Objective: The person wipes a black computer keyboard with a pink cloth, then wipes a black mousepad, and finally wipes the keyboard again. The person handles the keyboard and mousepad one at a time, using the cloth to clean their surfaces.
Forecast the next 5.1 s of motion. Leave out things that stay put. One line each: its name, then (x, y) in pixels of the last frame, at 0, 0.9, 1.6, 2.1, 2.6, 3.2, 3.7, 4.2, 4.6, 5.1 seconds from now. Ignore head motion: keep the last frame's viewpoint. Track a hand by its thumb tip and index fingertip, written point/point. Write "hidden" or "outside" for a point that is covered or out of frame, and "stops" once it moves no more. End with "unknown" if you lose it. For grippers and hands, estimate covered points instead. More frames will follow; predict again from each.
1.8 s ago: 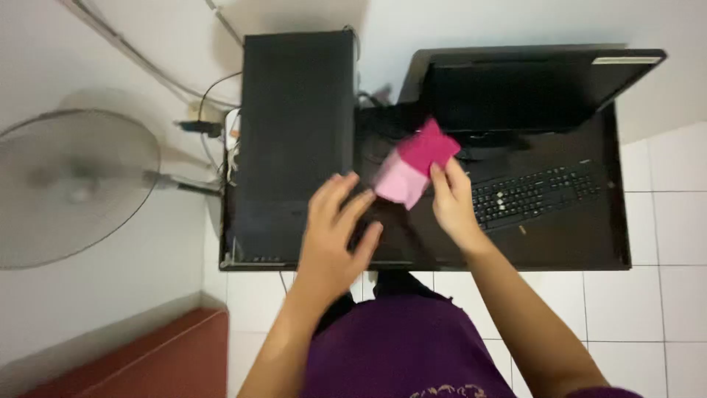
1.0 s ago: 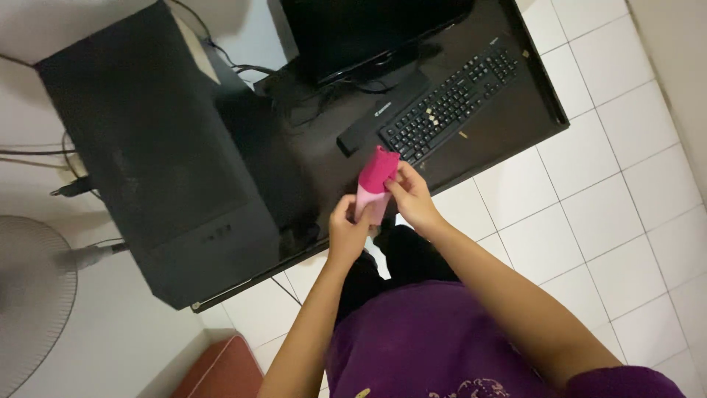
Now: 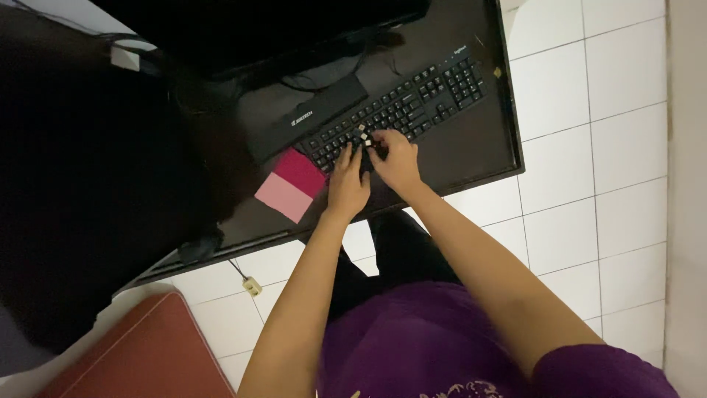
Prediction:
small black and silver USB dongle: (368, 143) (366, 152) (302, 223) outside outside outside outside outside outside outside
left hand: (366, 171)/(359, 146) (361, 164)/(356, 149) (311, 222)/(305, 214) outside outside outside outside outside outside outside
right hand: (372, 149)/(373, 137) (369, 153)/(368, 148) (308, 233)/(298, 222) outside outside outside outside outside outside outside

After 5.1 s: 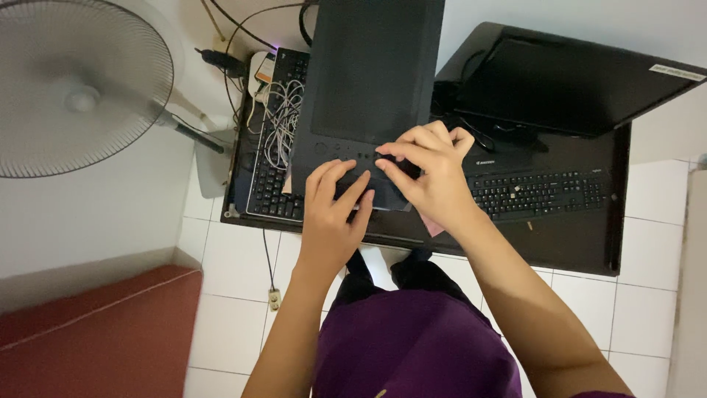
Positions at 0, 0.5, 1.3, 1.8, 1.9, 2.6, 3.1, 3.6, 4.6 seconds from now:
small black and silver USB dongle: (378, 156) (390, 146) (370, 152) (374, 155) (376, 151) (374, 154) (375, 152) (371, 158) (371, 158)
left hand: (369, 190)/(368, 174) (368, 189)/(368, 174) (370, 189)/(369, 176) (368, 188)/(363, 175) (371, 191)/(367, 175) (372, 185)/(374, 164) (368, 188)/(378, 166) (423, 217)/(424, 197) (525, 211)/(516, 201)
right hand: (377, 160)/(378, 152) (389, 153)/(388, 145) (373, 157)/(375, 156) (378, 164)/(368, 156) (380, 162)/(372, 153) (400, 172)/(379, 165) (403, 174)/(378, 162) (456, 181)/(443, 162) (533, 203)/(531, 194)

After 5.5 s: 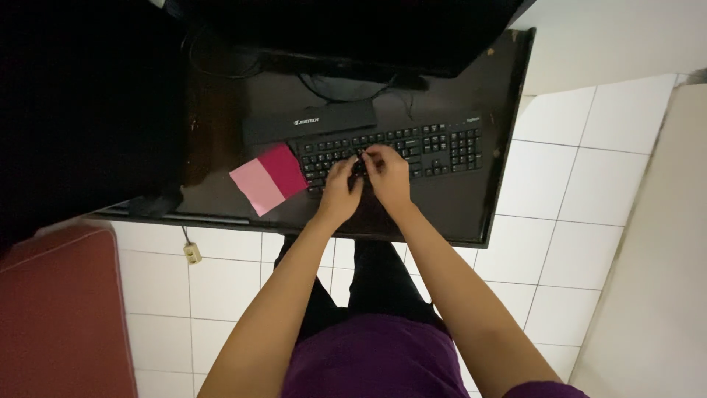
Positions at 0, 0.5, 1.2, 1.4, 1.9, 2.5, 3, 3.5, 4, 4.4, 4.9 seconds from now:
small black and silver USB dongle: (361, 157) (343, 181) (17, 370) outside outside outside outside outside outside outside outside
left hand: (360, 178)/(355, 157) (335, 184)/(339, 172) (45, 352)/(6, 305) outside outside outside outside outside outside outside outside
right hand: (366, 154)/(367, 151) (347, 195)/(342, 175) outside outside outside outside outside outside outside outside outside

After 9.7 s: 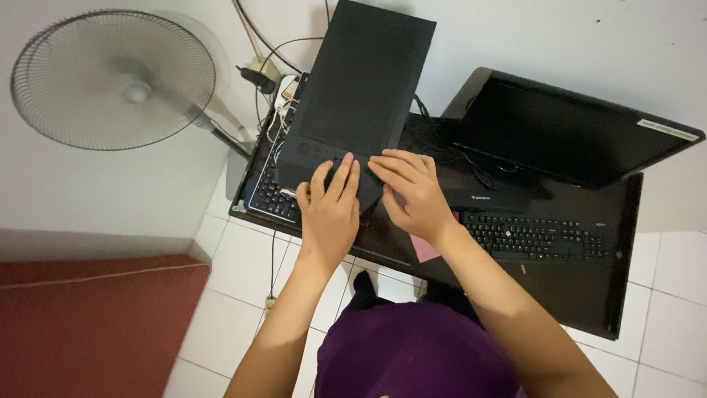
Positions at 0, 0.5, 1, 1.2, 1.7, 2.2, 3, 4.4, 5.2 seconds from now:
small black and silver USB dongle: (508, 233) (508, 233) (508, 233) (508, 233) (504, 234) (535, 223) (484, 236) (378, 166) (373, 164)
left hand: (348, 189)/(358, 163) (469, 239)/(467, 213) (509, 246)/(504, 237) (500, 242)/(496, 234) (499, 239)/(494, 231) (532, 227)/(524, 222) (479, 232)/(479, 236) (376, 207)/(373, 189) (375, 207)/(373, 189)
right hand: (385, 184)/(367, 167) (485, 215)/(473, 209) (534, 250)/(532, 243) (520, 238)/(518, 230) (510, 235)/(511, 225) (548, 226)/(550, 217) (489, 253)/(480, 230) (377, 170)/(374, 158) (383, 164)/(370, 160)

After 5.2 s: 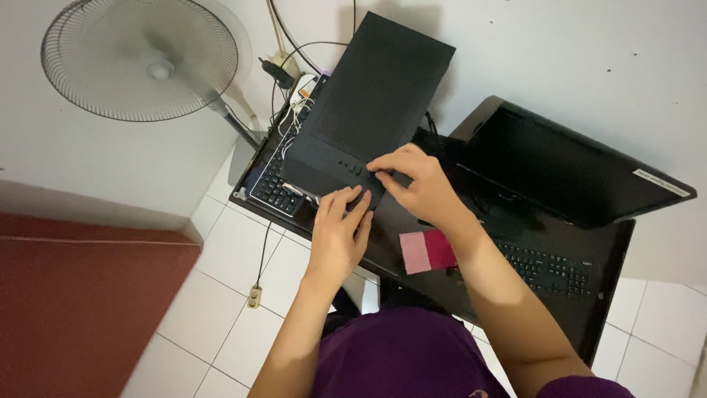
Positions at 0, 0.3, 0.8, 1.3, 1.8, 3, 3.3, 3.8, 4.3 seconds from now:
pink two-tone cloth: (428, 251) (428, 251) (428, 251) (428, 251) (428, 251) (428, 251) (428, 251) (428, 245) (440, 258)
left hand: (368, 213)/(369, 196) (370, 210)/(370, 192) (372, 211)/(372, 193) (374, 212)/(373, 190) (374, 208)/(373, 189) (373, 180)/(365, 170) (432, 231)/(434, 231) (423, 262)/(409, 249) (436, 265)/(434, 260)
right hand: (381, 173)/(370, 168) (376, 170)/(359, 169) (377, 175)/(363, 177) (377, 167)/(361, 169) (378, 172)/(365, 178) (387, 170)/(380, 160) (439, 191)/(440, 189) (454, 262)/(454, 251) (450, 245)/(435, 252)

